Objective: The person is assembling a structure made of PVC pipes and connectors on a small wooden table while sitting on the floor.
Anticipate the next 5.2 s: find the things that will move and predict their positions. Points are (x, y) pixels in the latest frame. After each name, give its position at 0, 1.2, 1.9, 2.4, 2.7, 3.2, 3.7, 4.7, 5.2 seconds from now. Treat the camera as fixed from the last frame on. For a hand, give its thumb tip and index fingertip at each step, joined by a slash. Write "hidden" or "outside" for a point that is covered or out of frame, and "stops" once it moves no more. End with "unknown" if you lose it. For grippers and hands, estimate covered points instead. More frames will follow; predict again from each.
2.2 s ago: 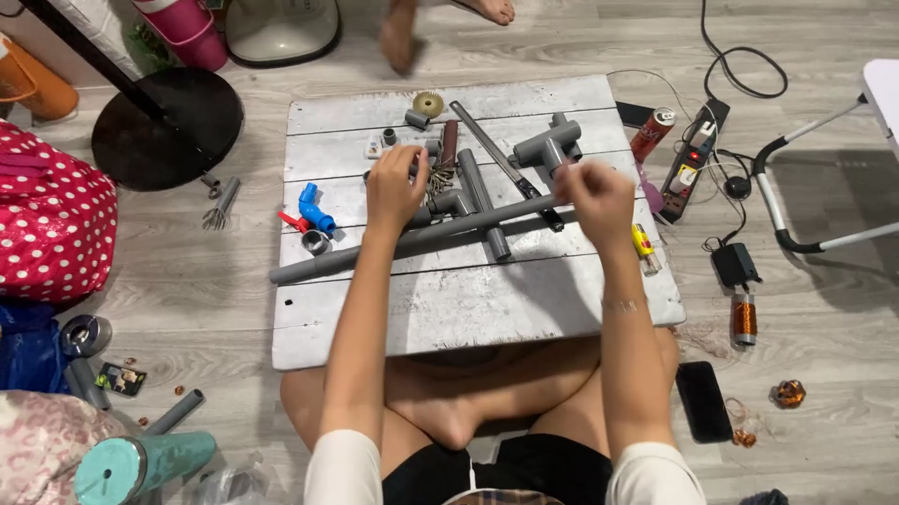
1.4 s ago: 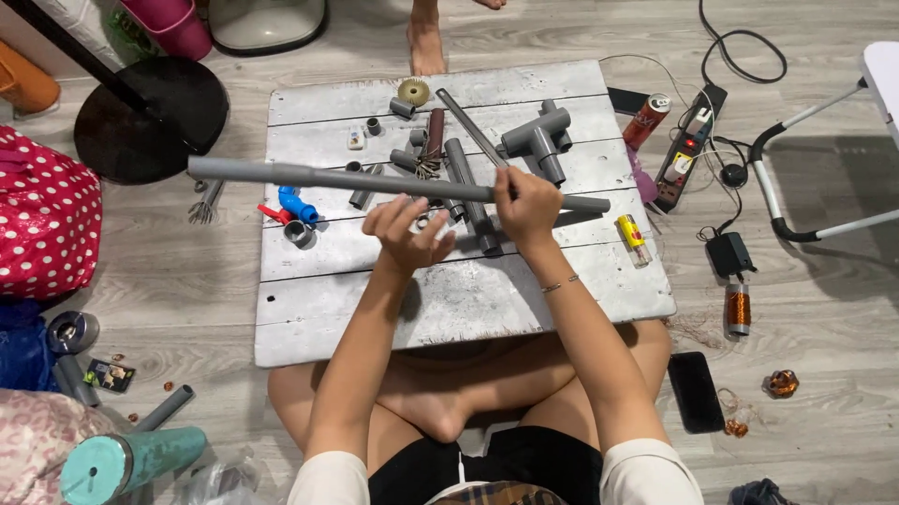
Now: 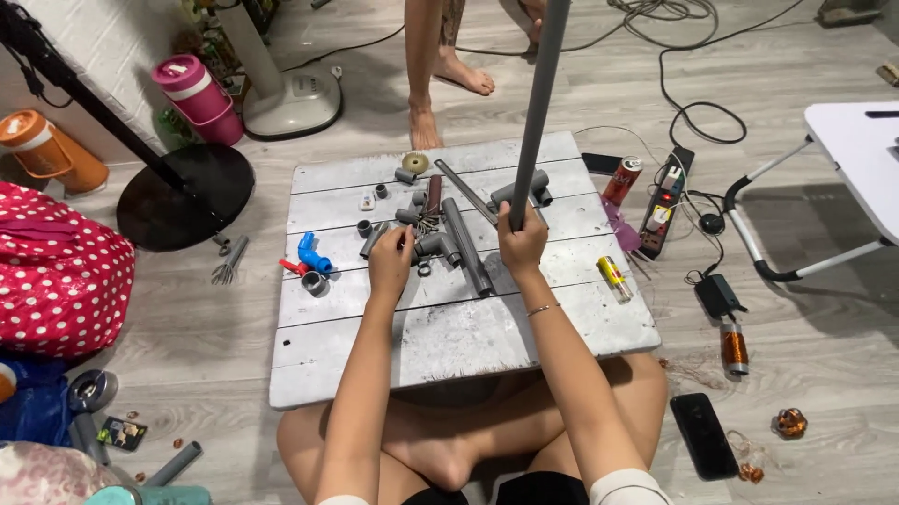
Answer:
long gray PVC pipe: (541, 98) (529, 97) (528, 106) (541, 115) (504, 124) (522, 127) (501, 127) (557, 165) (558, 164)
short gray PVC sleeve coupler: hidden (406, 251) (403, 253) (376, 243) (378, 246) (387, 240) (395, 232) (438, 255) (439, 253)
left hand: (410, 228)/(412, 239) (423, 250)/(413, 242) (422, 247)/(413, 235) (388, 228)/(388, 224) (392, 230)/(391, 227) (393, 236)/(385, 228) (389, 237)/(387, 228) (427, 263)/(427, 246) (426, 263)/(430, 252)
right hand: (502, 198)/(508, 226) (498, 203)/(503, 231) (493, 204)/(499, 233) (485, 206)/(495, 219) (478, 207)/(491, 225) (475, 206)/(487, 219) (477, 207)/(487, 227) (481, 208)/(477, 222) (449, 232)/(447, 217)

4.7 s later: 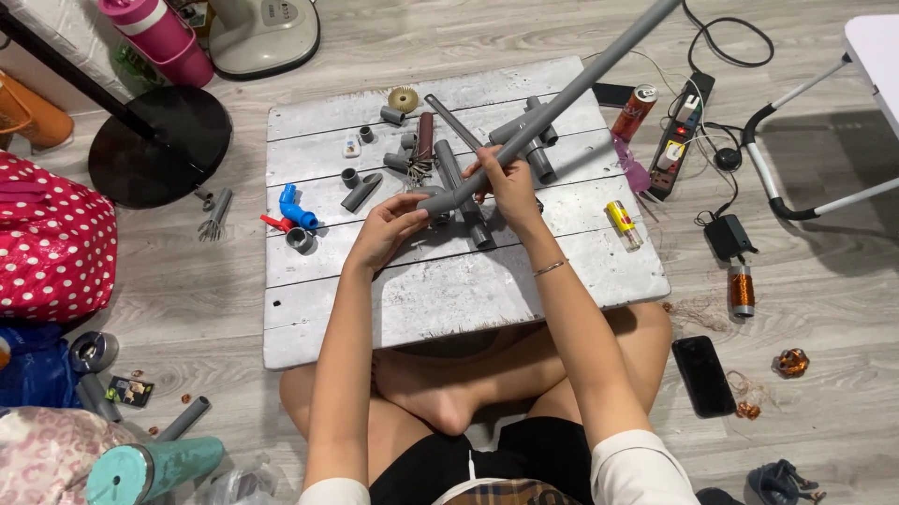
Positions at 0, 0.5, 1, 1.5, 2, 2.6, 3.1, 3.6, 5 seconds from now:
long gray PVC pipe: (569, 95) (571, 94) (468, 67) (431, 68) (467, 82) (442, 88) (429, 138) (450, 113) (418, 204)
short gray PVC sleeve coupler: (438, 203) (440, 201) (435, 199) (417, 203) (469, 57) outside hidden hidden hidden
left hand: (426, 212)/(426, 194) (426, 212)/(430, 200) (431, 211)/(429, 192) (420, 217)/(427, 199) (426, 232)/(435, 208) (424, 237)/(437, 225) (431, 255)/(443, 245) (398, 227)/(427, 229) (393, 214)/(421, 236)
right hand: (484, 148)/(480, 166) (449, 177)/(447, 160) (420, 174)/(408, 146) (394, 224)/(382, 162) (429, 78)/outside outside outside outside (408, 99)/(412, 93)

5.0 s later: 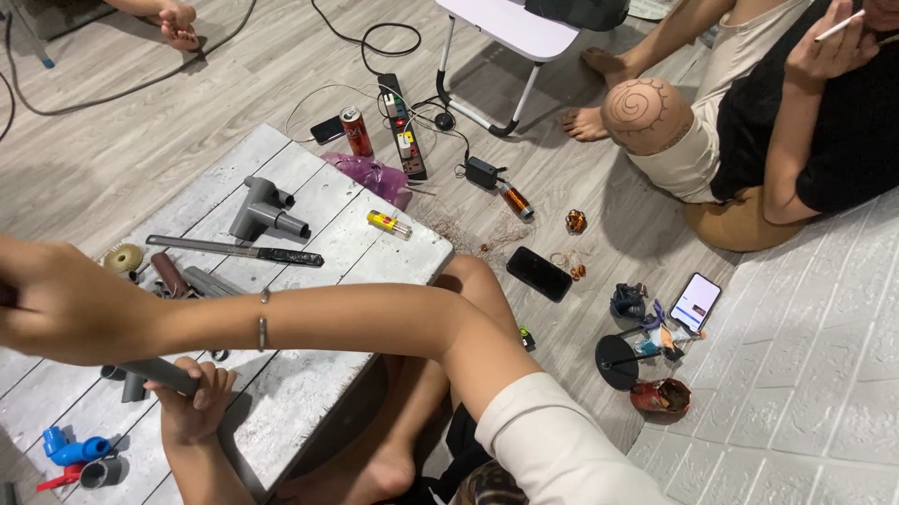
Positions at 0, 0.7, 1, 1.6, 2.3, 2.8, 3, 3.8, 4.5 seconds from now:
long gray PVC pipe: (140, 366) (140, 345) (102, 311) (139, 373) outside outside outside outside outside
short gray PVC sleeve coupler: hidden (37, 245) (21, 263) outside hidden hidden hidden hidden (89, 376)
left hand: (146, 382)/(197, 377) (180, 361)/(198, 370) (169, 354)/(196, 374) (165, 364)/(179, 372) (115, 370)/(161, 336) (109, 375)/(169, 322) (105, 375)/(162, 324) (138, 359)/(163, 329) (123, 361)/(149, 335)
right hand: outside (8, 276)/(0, 220) outside outside (50, 370)/(42, 346) (111, 389)/(109, 369) (118, 391)/(114, 374) (115, 377)/(133, 367) (3, 392)/(21, 384)

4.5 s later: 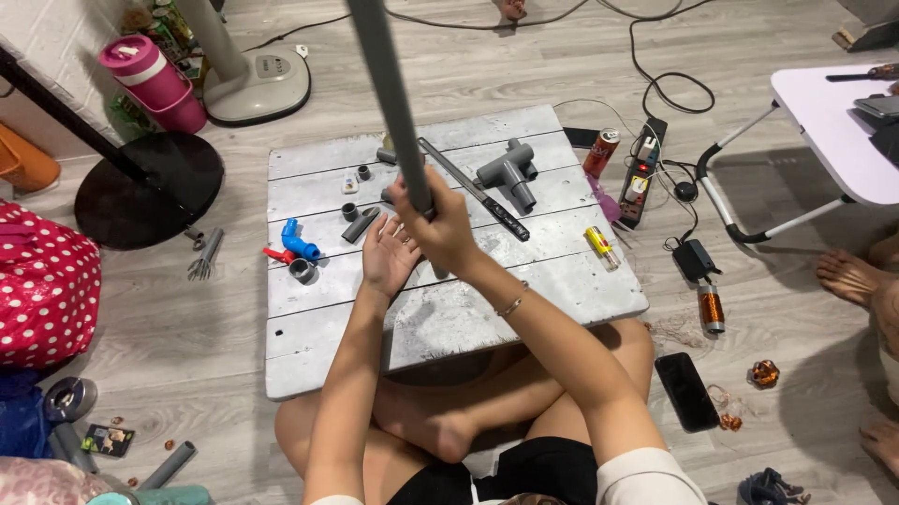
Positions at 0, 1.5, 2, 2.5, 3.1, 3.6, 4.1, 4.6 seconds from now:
long gray PVC pipe: (393, 105) (494, 172) (524, 178) (533, 189) (535, 156) (533, 155) (539, 172) (521, 166)
short gray PVC sleeve coupler: (424, 215) (528, 82) (619, 93) (638, 112) (457, 243) (500, 192) (591, 133) (547, 146)
left hand: (381, 215)/(405, 209) (391, 259)/(452, 254) (418, 262)/(439, 274) (423, 267)/(433, 290) (423, 250)/(427, 278) (426, 250)/(428, 273) (421, 259)/(442, 275) (389, 224)/(423, 222)
right hand: (386, 191)/(392, 192) outside/(526, 28) outside/(660, 31) (742, 10)/(690, 73) (488, 181)/(487, 155) (473, 201)/(470, 192) (598, 120)/(585, 100) (539, 143)/(528, 122)

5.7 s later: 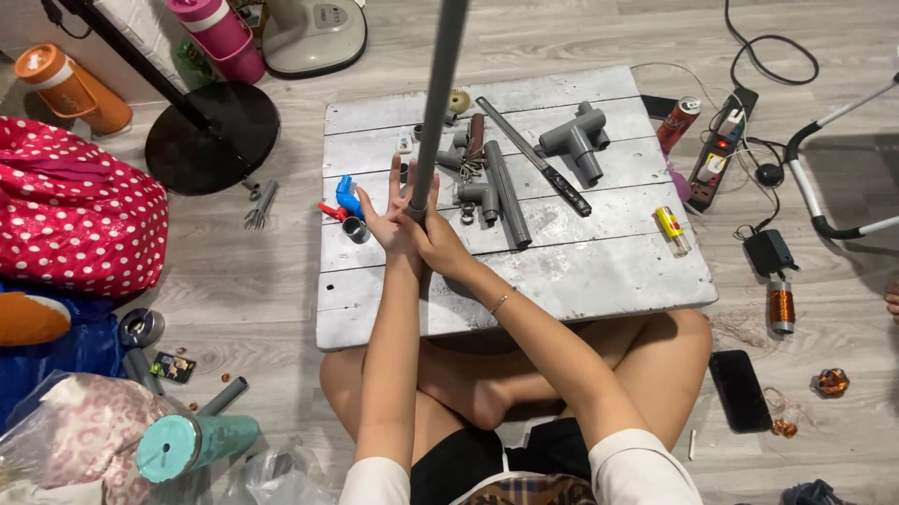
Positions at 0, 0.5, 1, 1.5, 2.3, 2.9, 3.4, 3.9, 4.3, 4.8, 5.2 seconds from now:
long gray PVC pipe: (438, 98) (432, 91) (453, 97) (666, 135) (546, 376) (500, 438) (497, 448) (481, 428) (468, 412) (543, 371) (539, 398)
short gray PVC sleeve coupler: (414, 216) (428, 129) (474, 4) hidden hidden hidden hidden hidden hidden hidden hidden
left hand: (356, 187)/(395, 157) (378, 181)/(416, 164) (395, 180)/(428, 162) (394, 181)/(426, 160) (456, 272)/(489, 267) (547, 456)/(554, 438) (541, 434)/(544, 407) (532, 429)/(534, 418) (529, 428)/(527, 421) (537, 426)/(537, 392) (538, 430)/(542, 397)
right hand: (402, 218)/(402, 192) (409, 134)/(407, 127) (449, 9)/(434, 6) outside (539, 414)/(521, 379) (529, 449)/(512, 421) (518, 449)/(506, 429) (515, 416)/(506, 416) (516, 414)/(516, 415) (532, 431)/(526, 416) (540, 426)/(539, 377)

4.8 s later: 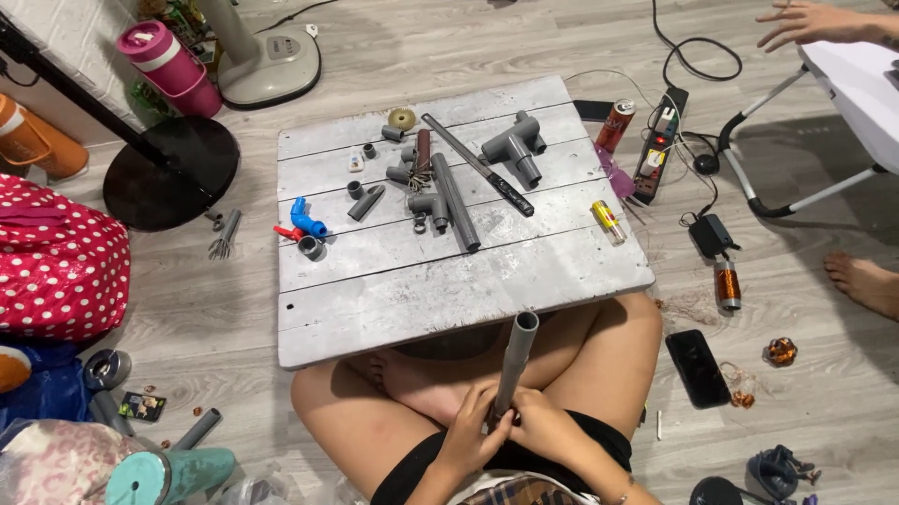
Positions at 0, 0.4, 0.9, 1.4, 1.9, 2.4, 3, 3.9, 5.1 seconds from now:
long gray PVC pipe: (513, 365) (504, 388) (618, 245) (516, 212) (592, 226) (533, 203) (402, 171) (437, 127) (489, 250)
short gray PVC sleeve coupler: hidden hidden (640, 212) (502, 297) (642, 142) (524, 247) (471, 334) (490, 247) (513, 362)
left hand: (510, 418)/(508, 385) (510, 422)/(511, 388) (518, 415)/(519, 410) (503, 391)/(503, 391) (455, 379)/(495, 394) (467, 340)/(483, 345) (448, 289)/(482, 272) (495, 324)/(463, 257) (485, 394)/(493, 394)
right hand: (507, 425)/(501, 411) (503, 411)/(498, 365) (647, 233)/(626, 187) (511, 280)/(490, 248) (689, 106)/(659, 57) (535, 239)/(526, 182) (468, 343)/(459, 310) (486, 254)/(482, 210) (496, 373)/(465, 329)

